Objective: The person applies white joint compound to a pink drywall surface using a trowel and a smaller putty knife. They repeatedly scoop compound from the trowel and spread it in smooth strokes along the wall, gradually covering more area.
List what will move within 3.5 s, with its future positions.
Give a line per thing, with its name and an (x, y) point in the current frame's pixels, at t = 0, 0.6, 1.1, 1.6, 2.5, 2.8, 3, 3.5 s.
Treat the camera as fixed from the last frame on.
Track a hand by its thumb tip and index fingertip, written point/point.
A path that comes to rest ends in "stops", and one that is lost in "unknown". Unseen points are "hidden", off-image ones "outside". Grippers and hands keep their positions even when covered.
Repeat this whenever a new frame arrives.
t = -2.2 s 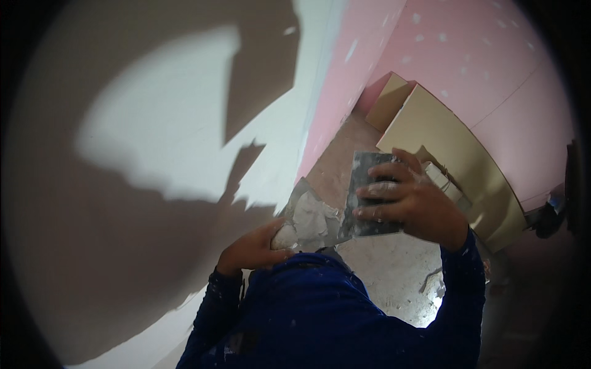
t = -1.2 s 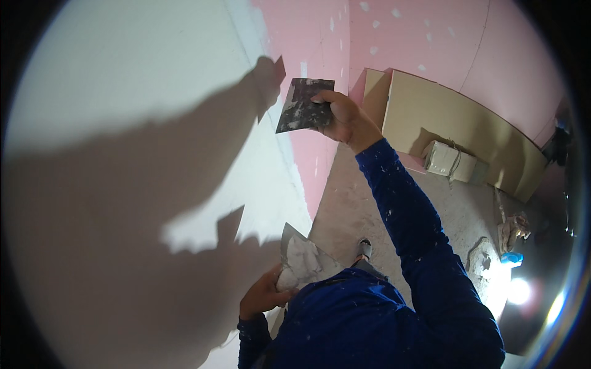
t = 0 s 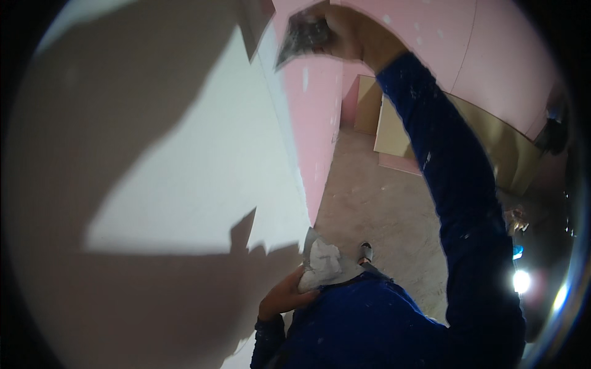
dark rectangular metal scraper: (303, 37) (299, 67) outside (345, 145) (294, 183) (314, 171) (307, 167) (311, 144)
triangular putty knife with compound: (323, 264) (326, 262) (326, 261) (321, 267) (304, 279) (308, 274) (310, 275) (312, 273)
left hand: (319, 293)/(317, 269) (319, 294)/(315, 272) (322, 292)/(316, 269) (320, 299)/(311, 278) (310, 308)/(297, 292) (313, 303)/(301, 286) (316, 303)/(304, 285) (315, 302)/(304, 281)
right hand: (301, 16)/(294, 20) (296, 48)/(291, 57) outside (351, 141)/(343, 139) (297, 199)/(300, 182) (314, 169)/(309, 168) (304, 164)/(300, 166) (309, 143)/(304, 144)

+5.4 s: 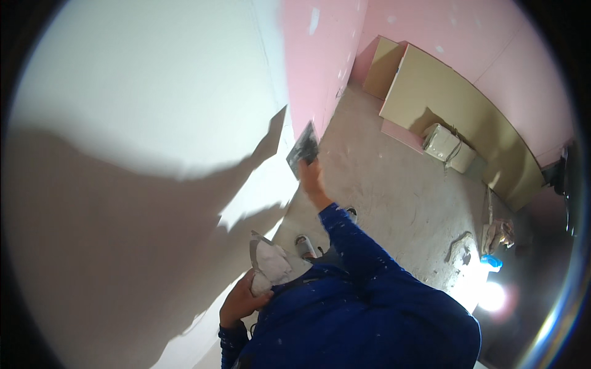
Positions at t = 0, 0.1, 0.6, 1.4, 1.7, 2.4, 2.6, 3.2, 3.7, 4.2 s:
dark rectangular metal scraper: (303, 150) (309, 139) (297, 124) (300, 129) (297, 112) (335, 142) (322, 141) (277, 122) (357, 163) (335, 239)
triangular putty knife with compound: (272, 263) (270, 260) (276, 257) (276, 256) (279, 253) (292, 246) (288, 246) (264, 254) (277, 247) (298, 223)
left hand: (272, 293)/(265, 272) (272, 291)/(265, 269) (276, 291)/(270, 264) (275, 291)/(267, 263) (276, 288)/(270, 260) (282, 274)/(282, 248) (279, 274)/(279, 251) (264, 281)/(260, 264) (272, 275)/(269, 253) (282, 252)/(285, 225)
right hand: (292, 161)/(295, 149) (308, 143)/(305, 140) (289, 120)/(285, 120) (297, 129)/(293, 127) (288, 112)/(286, 110) (347, 151)/(338, 131) (320, 153)/(314, 146) (270, 142)/(269, 135) (346, 179)/(342, 168) (344, 250)/(324, 249)

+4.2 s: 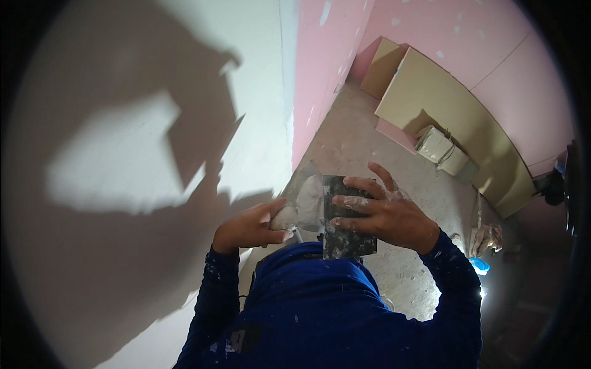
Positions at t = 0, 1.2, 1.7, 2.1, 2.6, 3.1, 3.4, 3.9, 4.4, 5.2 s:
dark rectangular metal scraper: (350, 217) (354, 155) (434, 94) (498, 69) (526, 57) (537, 104) (517, 55) (465, 70) (536, 155) hidden
triangular putty knife with compound: (305, 203) (303, 173) (386, 129) (420, 103) (467, 109) (486, 191) (432, 95) (425, 105) (425, 213) hidden
left hand: (286, 234)/(290, 206) (308, 215)/(292, 179) (400, 185)/(352, 149) (424, 193)/(376, 143) (465, 216)/(437, 142) (456, 287)/(456, 208) (435, 207)/(385, 147) (423, 206)/(384, 159) (400, 298)/(359, 274) outside/(282, 358)
right hand: (358, 229)/(338, 227) (362, 168)/(351, 155) (440, 103)/(434, 88) (497, 100)/(504, 109) (530, 104)/(531, 109) (536, 153)/(536, 166) (509, 84)/(535, 84) (465, 103)/(466, 80) (516, 209)/(507, 214) unknown

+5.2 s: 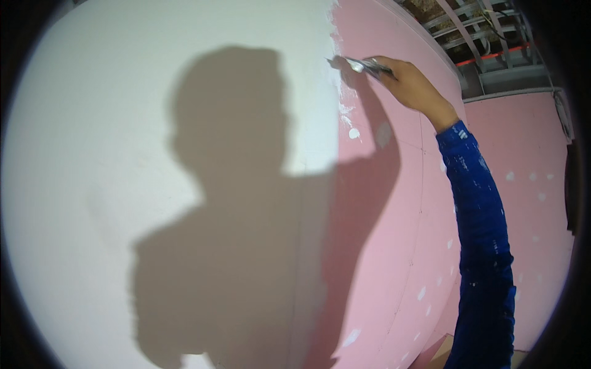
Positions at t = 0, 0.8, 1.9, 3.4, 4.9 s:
dark rectangular metal scraper: (367, 66) (331, 44) (347, 48) (337, 43) (364, 74)
right hand: (383, 77)/(369, 62) (343, 52)/(331, 42) (351, 56)/(341, 41) (349, 53)/(342, 43) (376, 85)/(359, 65)

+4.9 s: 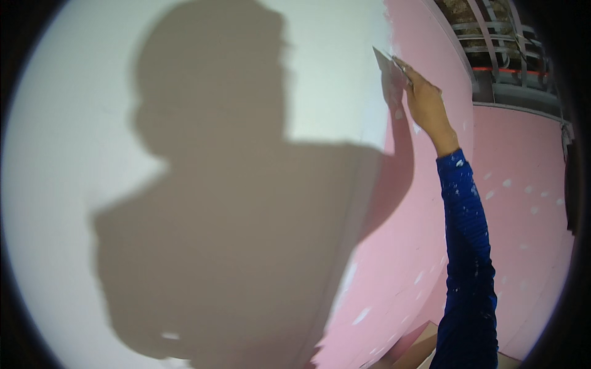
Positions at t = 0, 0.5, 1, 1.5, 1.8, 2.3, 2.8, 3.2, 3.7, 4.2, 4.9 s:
dark rectangular metal scraper: (399, 67) (378, 16) (380, 90) (373, 315) (367, 330) (429, 140) (393, 24) (384, 16) (388, 54) (405, 56) (383, 35)
triangular putty knife with compound: hidden hidden hidden (296, 359) (310, 360) (280, 363) (242, 364) hidden hidden hidden hidden
left hand: outside outside outside outside outside outside/(250, 362) outside outside outside outside outside
right hand: (409, 81)/(396, 57) (387, 26)/(377, 12) (395, 106)/(378, 80) (382, 342)/(365, 345) (377, 362)/(355, 368) (447, 152)/(427, 137) (403, 30)/(391, 18) (393, 24)/(381, 10) (400, 70)/(387, 49) (412, 67)/(399, 47) (395, 47)/(382, 30)

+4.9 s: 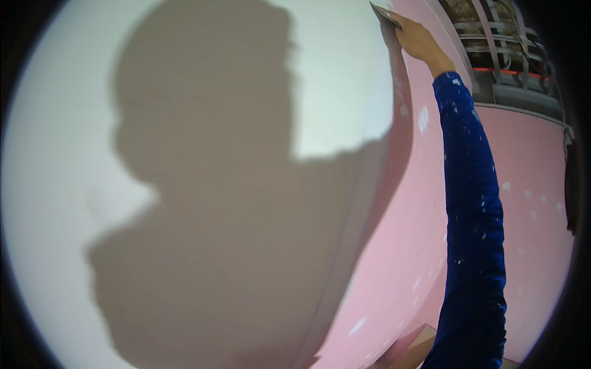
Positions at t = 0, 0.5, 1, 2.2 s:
dark rectangular metal scraper: (386, 16) (387, 88) outside outside
right hand: (399, 29)/(385, 12) (404, 108)/(385, 77) outside outside

